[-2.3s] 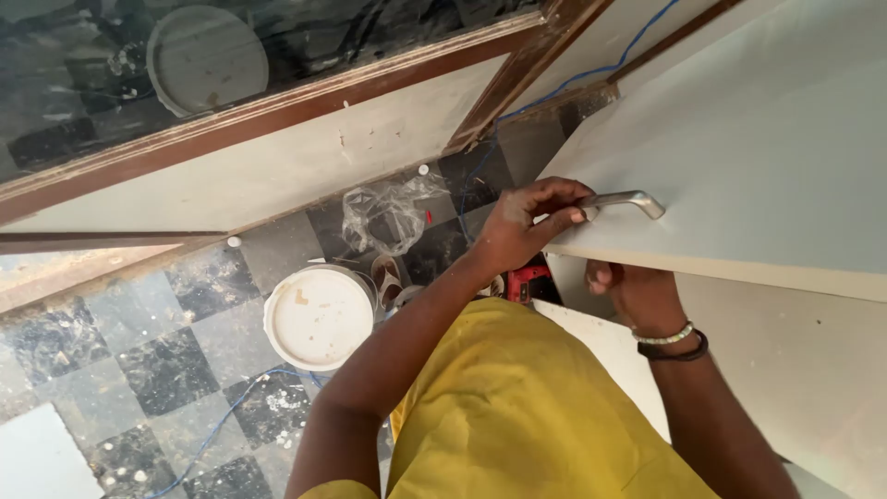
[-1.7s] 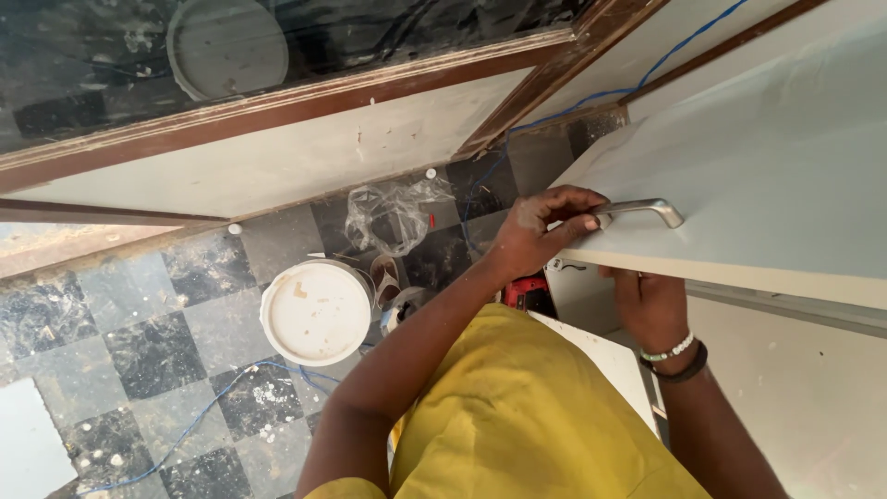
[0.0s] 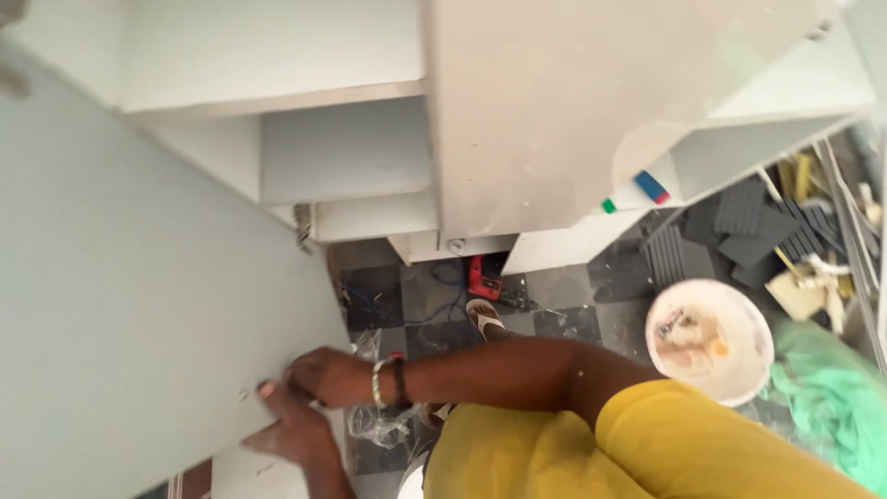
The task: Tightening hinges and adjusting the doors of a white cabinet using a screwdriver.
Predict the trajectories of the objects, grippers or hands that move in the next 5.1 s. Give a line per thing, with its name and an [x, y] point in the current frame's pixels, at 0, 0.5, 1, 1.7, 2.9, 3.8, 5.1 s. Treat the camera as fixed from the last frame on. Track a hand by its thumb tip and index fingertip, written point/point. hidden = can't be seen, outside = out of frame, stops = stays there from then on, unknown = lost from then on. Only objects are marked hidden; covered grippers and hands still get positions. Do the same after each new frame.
white cabinet door with tape patch: [146, 312] [188, 314] [175, 352] [140, 305] [183, 300] [194, 288] [169, 304]
yellow and green screwdriver: [607, 205] [607, 205] [600, 194] [387, 368] [248, 463] [260, 452] [282, 415]
right hand: [298, 388]/[307, 385] [595, 232]/[596, 230] [582, 217]/[580, 210] [470, 327]/[450, 314] [406, 350]/[382, 338] [395, 340]/[387, 330] [397, 326]/[406, 325]

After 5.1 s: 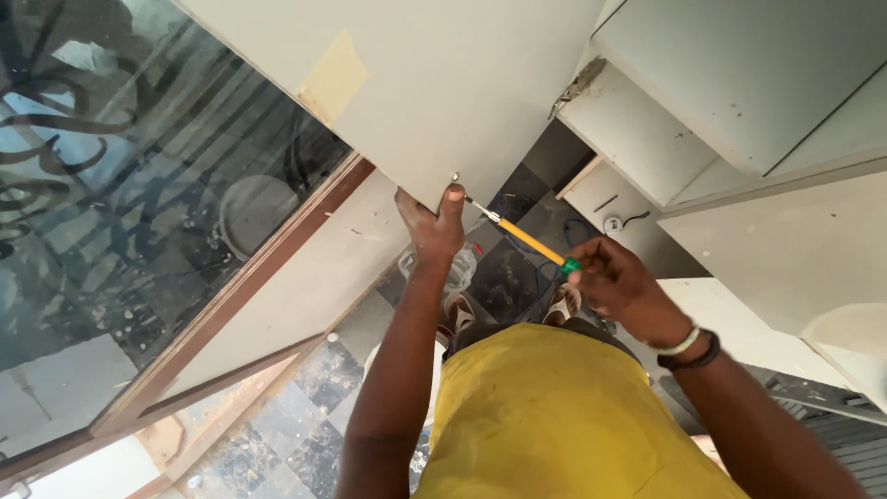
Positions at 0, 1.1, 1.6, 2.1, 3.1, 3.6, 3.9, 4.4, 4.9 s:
white cabinet door with tape patch: [416, 69] [392, 60] [339, 44] [334, 31] [310, 68] [322, 66] [335, 55] [344, 50] [343, 53]
left hand: [459, 185]/[446, 176] [468, 191]/[435, 176] [453, 192]/[419, 179] [451, 188]/[436, 179] [437, 196]/[432, 190] [440, 189]/[420, 174] [447, 180]/[439, 175] stops
right hand: [575, 269]/[577, 274] [585, 276]/[582, 277] [577, 281]/[578, 278] [581, 269]/[567, 269] [559, 277]/[556, 254] [554, 277]/[553, 257] [554, 278]/[555, 256] [557, 278]/[559, 255] [561, 275]/[557, 258]

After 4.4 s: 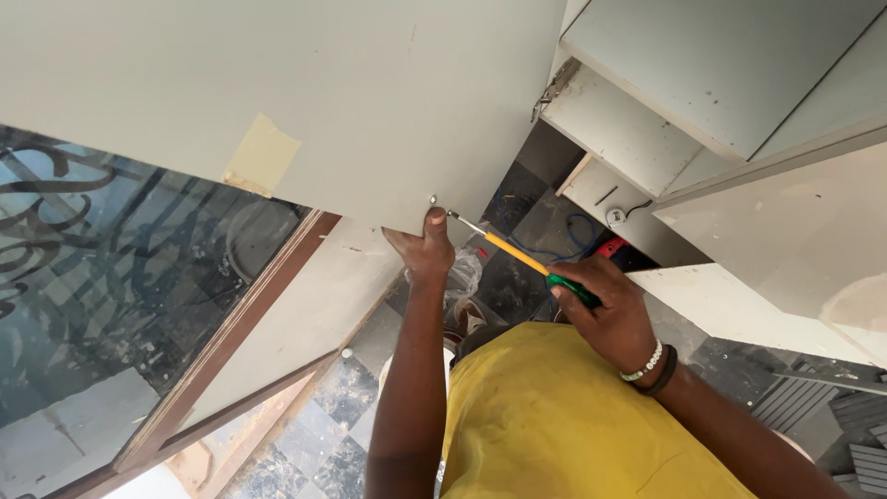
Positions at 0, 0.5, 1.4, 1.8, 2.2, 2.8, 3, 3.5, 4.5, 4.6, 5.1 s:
white cabinet door with tape patch: [319, 90] [318, 93] [307, 100] [304, 108] [319, 95] [323, 98] [317, 101] [332, 91] [329, 85] [337, 84] [372, 84]
yellow and green screwdriver: [529, 262] [529, 265] [530, 262] [516, 257] [527, 264] [527, 267] [527, 263] [518, 266] [550, 260] [543, 264] [527, 260]
left hand: [436, 203]/[424, 197] [437, 201]/[430, 200] [439, 210]/[430, 206] [433, 208]/[421, 201] [439, 206]/[426, 201] [435, 206]/[425, 203] [431, 206]/[425, 205] [423, 198]/[386, 207] [431, 214]/[405, 192] [426, 217]/[399, 189] [429, 205]/[407, 194]
right hand: [556, 291]/[555, 268] [560, 287]/[554, 269] [563, 264]/[543, 280] [557, 298]/[542, 264] [565, 279]/[540, 268] [563, 291]/[541, 272] [559, 286]/[540, 268] [551, 291]/[538, 285] [588, 284]/[566, 271] [589, 291]/[567, 272] [559, 298]/[546, 265]

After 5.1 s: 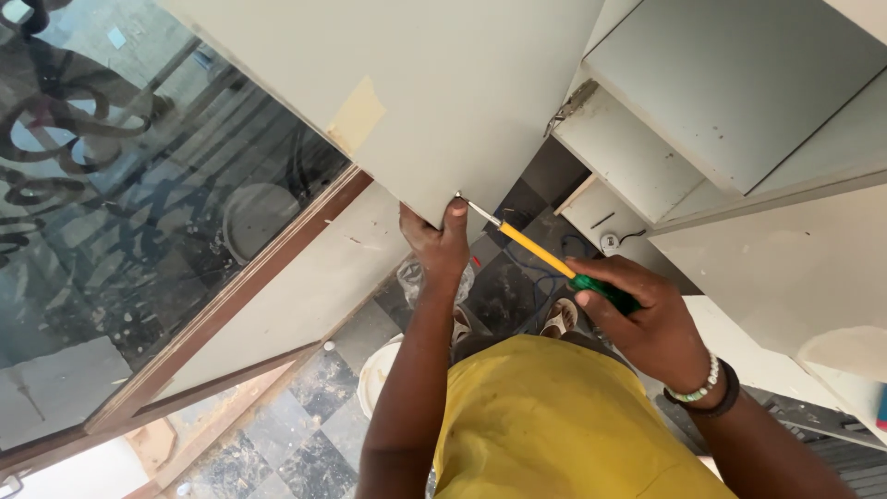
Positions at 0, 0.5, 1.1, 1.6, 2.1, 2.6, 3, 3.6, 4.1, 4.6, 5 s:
white cabinet door with tape patch: [416, 76] [432, 82] [437, 84] [433, 85] [429, 68] [414, 54] [411, 53] [413, 51] [444, 63] [442, 70] [411, 63]
yellow and green screwdriver: [550, 259] [552, 262] [559, 261] [557, 252] [563, 245] [555, 260] [562, 253] [564, 251] [567, 256] [561, 254] [559, 254]
left hand: [458, 197]/[437, 187] [461, 200]/[440, 188] [468, 199]/[443, 186] [462, 199]/[436, 183] [460, 194]/[439, 180] [462, 195]/[441, 182] [468, 196]/[443, 183] [474, 207]/[440, 180] [471, 200]/[444, 185] [468, 203]/[443, 184] [459, 201]/[438, 192]
right hand: [579, 299]/[569, 266] [584, 297]/[572, 267] [594, 295]/[581, 263] [591, 290]/[594, 254] [591, 281]/[604, 272] [595, 290]/[591, 297] [604, 272]/[594, 287] [605, 280]/[607, 279] [599, 297]/[601, 262] [605, 275]/[599, 257] [585, 293]/[593, 269]

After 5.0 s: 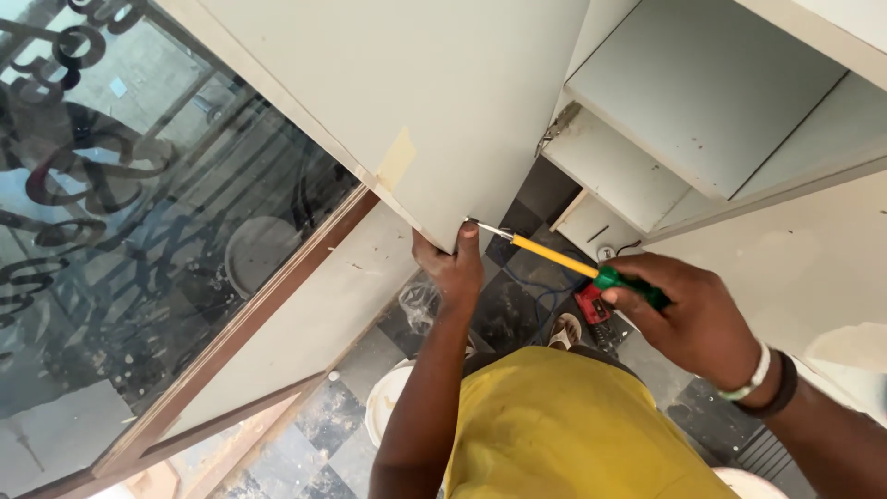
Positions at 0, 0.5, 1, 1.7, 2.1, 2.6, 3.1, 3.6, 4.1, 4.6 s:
white cabinet door with tape patch: [416, 90] [433, 97] [408, 83] [440, 89] [419, 85] [406, 62] [681, 61] outside outside [472, 37]
yellow and green screwdriver: [571, 265] [573, 267] [570, 267] [581, 271] [566, 273] [573, 282] [855, 355] outside [878, 442] outside
silver metal door handle: hidden hidden hidden hidden hidden hidden [632, 226] [735, 153] [774, 128] [741, 144]
left hand: [470, 219]/[446, 211] [479, 222]/[451, 212] [473, 217]/[449, 212] [481, 220]/[454, 216] [477, 232]/[447, 218] [473, 245]/[452, 231] [620, 242]/[628, 244] [735, 170]/[736, 172] [765, 153]/[764, 145] [477, 196]/[488, 185]
right hand: [600, 301]/[605, 277] [605, 302]/[606, 265] [610, 292]/[596, 291] [621, 277]/[598, 280] [609, 309]/[593, 273] [610, 289]/[581, 287] [877, 399]/[814, 363] outside/[856, 411] [877, 489]/[834, 442] outside

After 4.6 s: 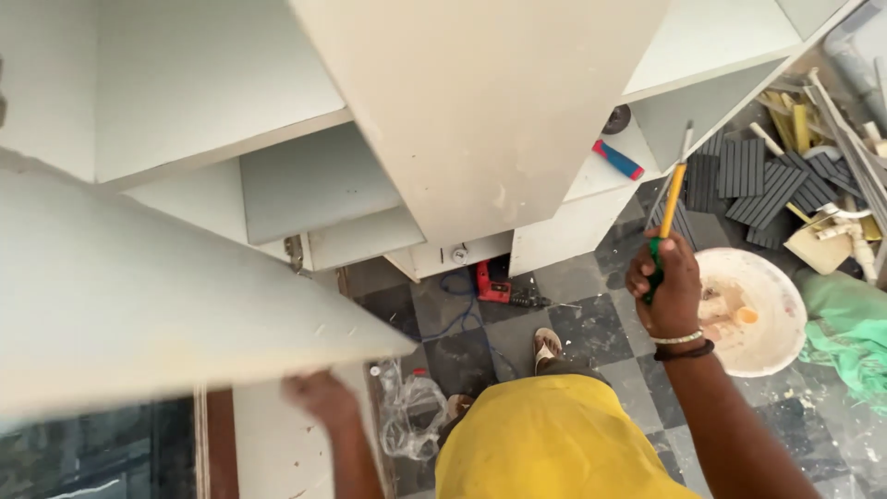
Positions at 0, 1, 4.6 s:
white cabinet door with tape patch: [152, 305] [206, 160] hidden
yellow and green screwdriver: [669, 215] [551, 259] hidden
silver metal door handle: [374, 182] [366, 237] hidden
left hand: [291, 372]/[294, 353] [370, 244]/[384, 249] unknown
right hand: [671, 242]/[653, 238] [554, 288]/[547, 280] unknown

